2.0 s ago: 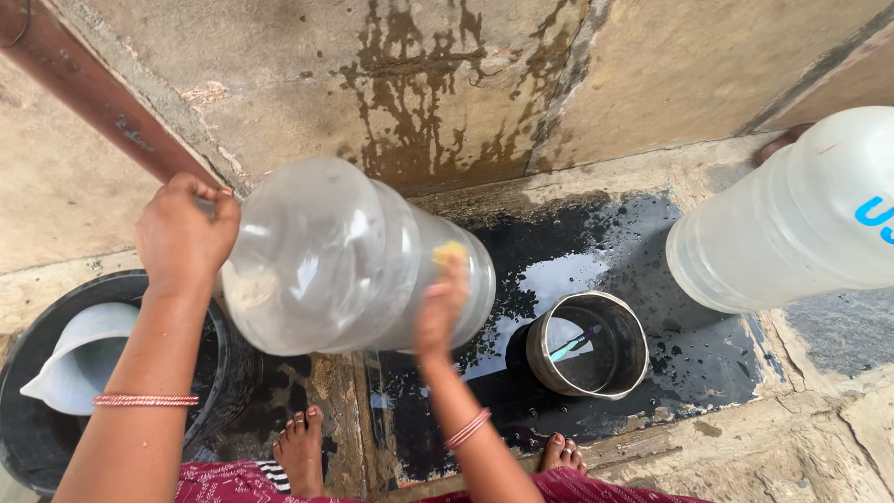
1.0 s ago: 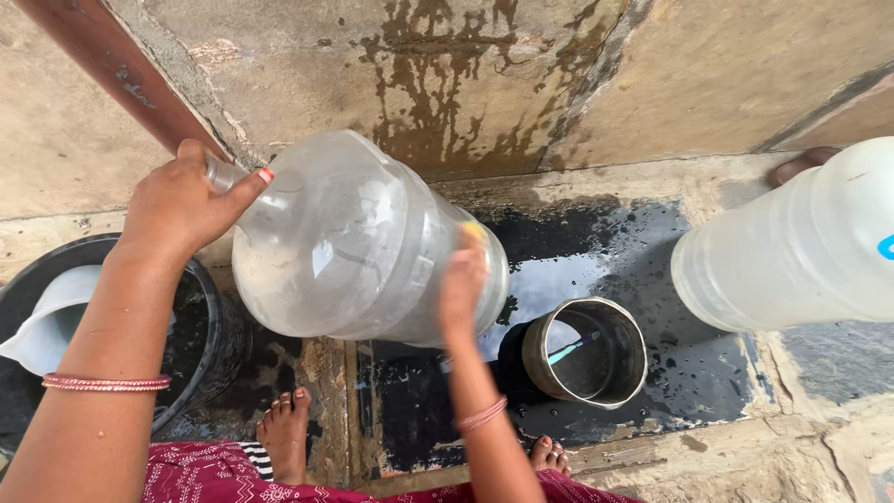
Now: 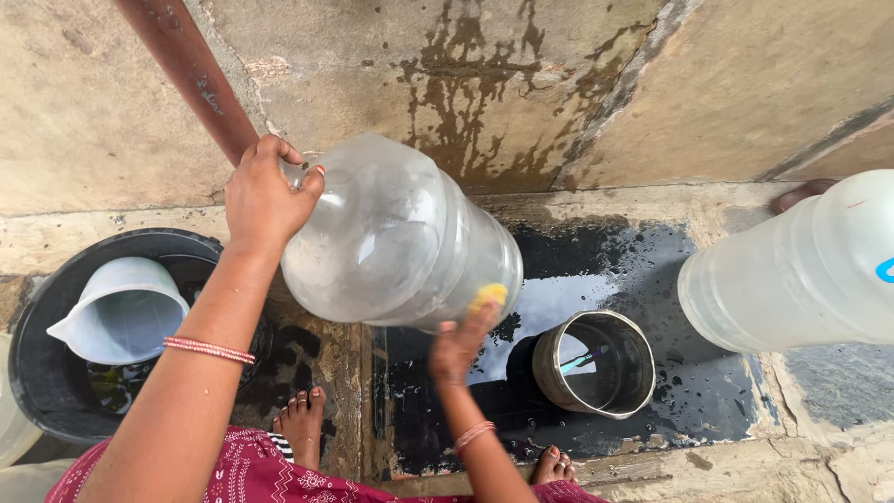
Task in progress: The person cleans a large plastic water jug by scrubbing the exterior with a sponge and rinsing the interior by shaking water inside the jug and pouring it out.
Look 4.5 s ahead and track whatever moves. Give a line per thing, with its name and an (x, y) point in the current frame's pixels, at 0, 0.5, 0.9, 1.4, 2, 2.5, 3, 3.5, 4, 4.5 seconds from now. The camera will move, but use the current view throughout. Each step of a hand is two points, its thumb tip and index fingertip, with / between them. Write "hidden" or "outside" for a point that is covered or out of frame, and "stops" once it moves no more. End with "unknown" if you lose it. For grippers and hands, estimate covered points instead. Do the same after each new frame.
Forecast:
large clear plastic water jug: (400, 238) (403, 232) (402, 257) (413, 264) (393, 339) (403, 367) (403, 322) (433, 325) (418, 325) (416, 305)
yellow sponge: (489, 298) (436, 295) hidden hidden hidden hidden hidden hidden hidden hidden
left hand: (315, 175)/(291, 165) (312, 169)/(284, 161) (328, 192)/(309, 168) (298, 178)/(267, 122) (323, 314)/(284, 248) (353, 294)/(326, 236) (153, 285)/(147, 174) outside outside (254, 290)/(226, 206)
right hand: (445, 322)/(485, 301) (407, 339)/(435, 299) (525, 332)/(503, 334) (558, 309)/(529, 294) (543, 355)/(505, 335) (548, 371)/(507, 348) (595, 342)/(540, 321) (674, 332)/(628, 272) (658, 337)/(622, 285) (581, 350)/(534, 331)

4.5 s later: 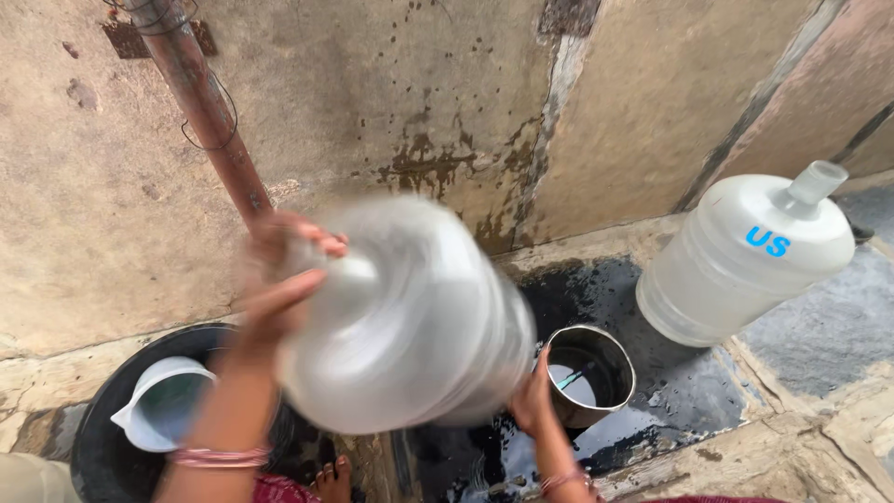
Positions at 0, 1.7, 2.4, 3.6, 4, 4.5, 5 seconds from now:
large clear plastic water jug: (408, 319) (422, 332) (417, 314) (414, 314) (379, 277) (415, 363) (412, 358)
left hand: (313, 276)/(297, 233) (318, 261)/(301, 252) (344, 267)/(331, 238) (324, 288)/(310, 258) (176, 286)/(185, 210) (345, 268)/(329, 256) (344, 268)/(331, 255)
right hand: (548, 349)/(512, 351) (543, 342)/(533, 339) (539, 340)/(520, 335) (561, 321)/(536, 307) (570, 308)/(528, 307) (520, 367)/(501, 371) (521, 366)/(498, 370)

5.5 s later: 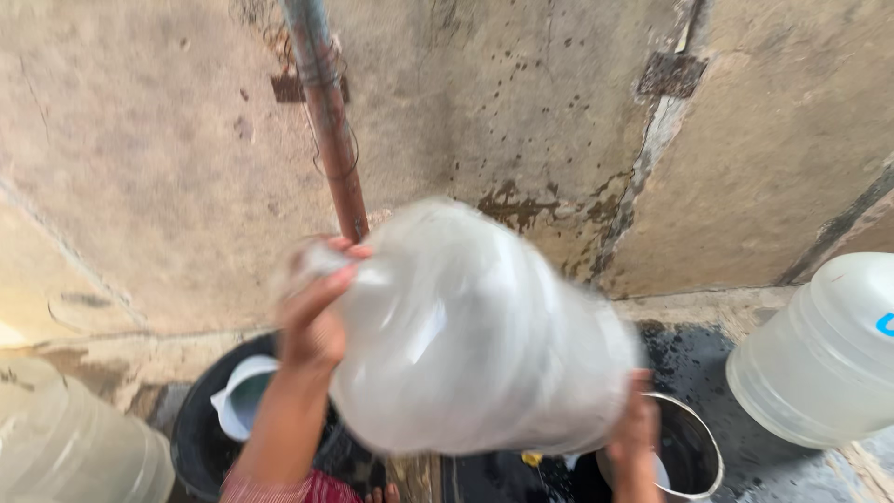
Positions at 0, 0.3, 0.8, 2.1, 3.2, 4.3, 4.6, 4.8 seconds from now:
large clear plastic water jug: (475, 335) (499, 321) (468, 363) (451, 399) (545, 366) (533, 345) (595, 231) (577, 238)
left hand: (343, 284)/(331, 250) (334, 316)/(330, 263) (406, 276)/(393, 249) (393, 279)/(371, 264) (388, 314)/(380, 326) (370, 298)/(368, 319) (313, 242)/(326, 240) (311, 237)/(325, 244)
right hand: (637, 377)/(631, 365) (678, 388)/(655, 348) (579, 398)/(564, 399) (572, 404)/(555, 409) (675, 332)/(710, 343) (661, 304)/(675, 329) (882, 296)/(817, 235) (843, 292)/(799, 239)

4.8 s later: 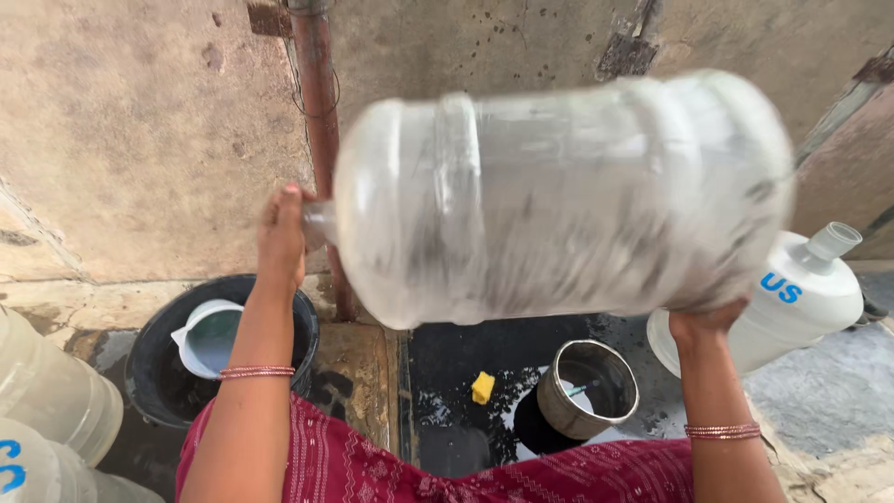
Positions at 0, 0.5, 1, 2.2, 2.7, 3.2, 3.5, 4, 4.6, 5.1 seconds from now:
large clear plastic water jug: (552, 203) (496, 283) (546, 203) (508, 288) (561, 178) (505, 327) (516, 246) (521, 233) (488, 311) (525, 194)
left hand: (289, 186)/(302, 195) (334, 233)/(335, 252) (302, 202)/(310, 207) (336, 253)/(340, 294) (296, 203)/(307, 200) (345, 273)/(340, 303) (314, 229)/(318, 235) (310, 226)/(324, 234) (280, 182)/(349, 190) (257, 193)/(309, 210)
right hand: (761, 258)/(731, 216) (623, 262)/(634, 274) (747, 250)/(710, 216) (667, 263)/(643, 271) (793, 264)/(757, 216) (629, 276)/(621, 294) (678, 260)/(671, 252) (732, 260)/(711, 240) (611, 317)/(593, 333) (682, 288)/(716, 249)

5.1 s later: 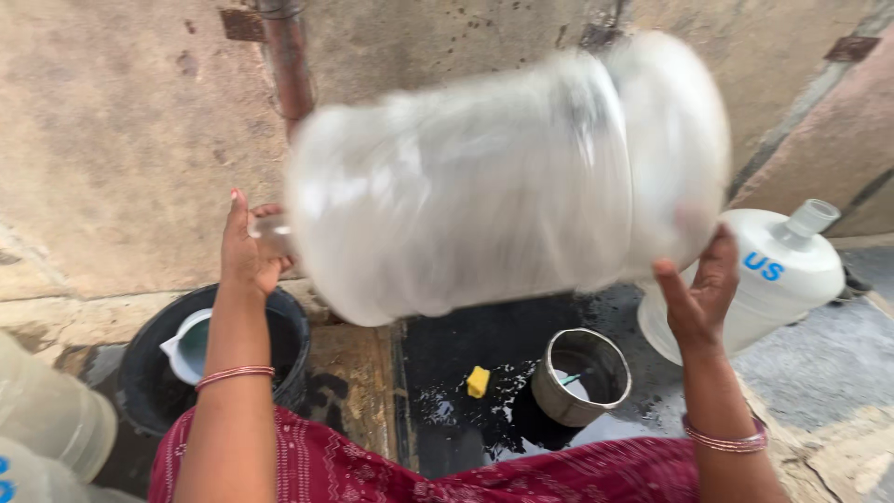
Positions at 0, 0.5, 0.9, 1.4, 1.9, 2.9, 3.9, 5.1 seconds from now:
large clear plastic water jug: (506, 184) (504, 259) (523, 187) (514, 215) (522, 188) (515, 184) (526, 174) (518, 204)
left hand: (234, 195)/(289, 210) (306, 244)/(321, 261) (270, 196)/(292, 198) (277, 210)/(310, 231) (293, 207)/(301, 213) (264, 204)/(262, 191) (287, 210)/(284, 208) (268, 197)/(279, 197)
right hand: (663, 271)/(696, 231) (658, 245)/(655, 257) (713, 235)/(689, 222) (731, 245)/(689, 217) (730, 236)/(694, 222) (700, 235)/(675, 228) (715, 242)/(681, 231) (703, 231)/(649, 207)

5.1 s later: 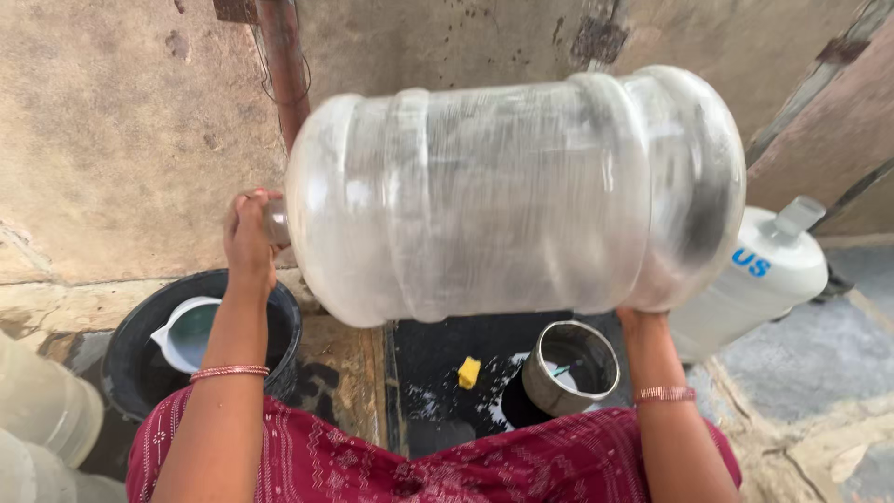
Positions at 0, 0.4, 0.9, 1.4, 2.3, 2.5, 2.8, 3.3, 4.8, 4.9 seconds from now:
large clear plastic water jug: (510, 200) (479, 299) (533, 178) (480, 306) (487, 276) (476, 322) (536, 156) (492, 270) (505, 173) (517, 190)
left hand: (259, 192)/(270, 192) (305, 252)/(309, 293) (266, 210)/(268, 200) (306, 242)/(315, 279) (301, 229)/(312, 259) (318, 258)/(317, 278) (265, 199)/(259, 185) (310, 232)/(318, 254) (257, 208)/(261, 194) (268, 204)/(277, 197)
right hand: (692, 227)/(640, 204) (617, 248)/(602, 265) (726, 231)/(687, 207) (603, 272)/(601, 294) (657, 240)/(615, 248) (590, 274)/(598, 296) (744, 224)/(713, 207) (639, 246)/(619, 249) (728, 236)/(664, 208) (734, 241)/(680, 196)

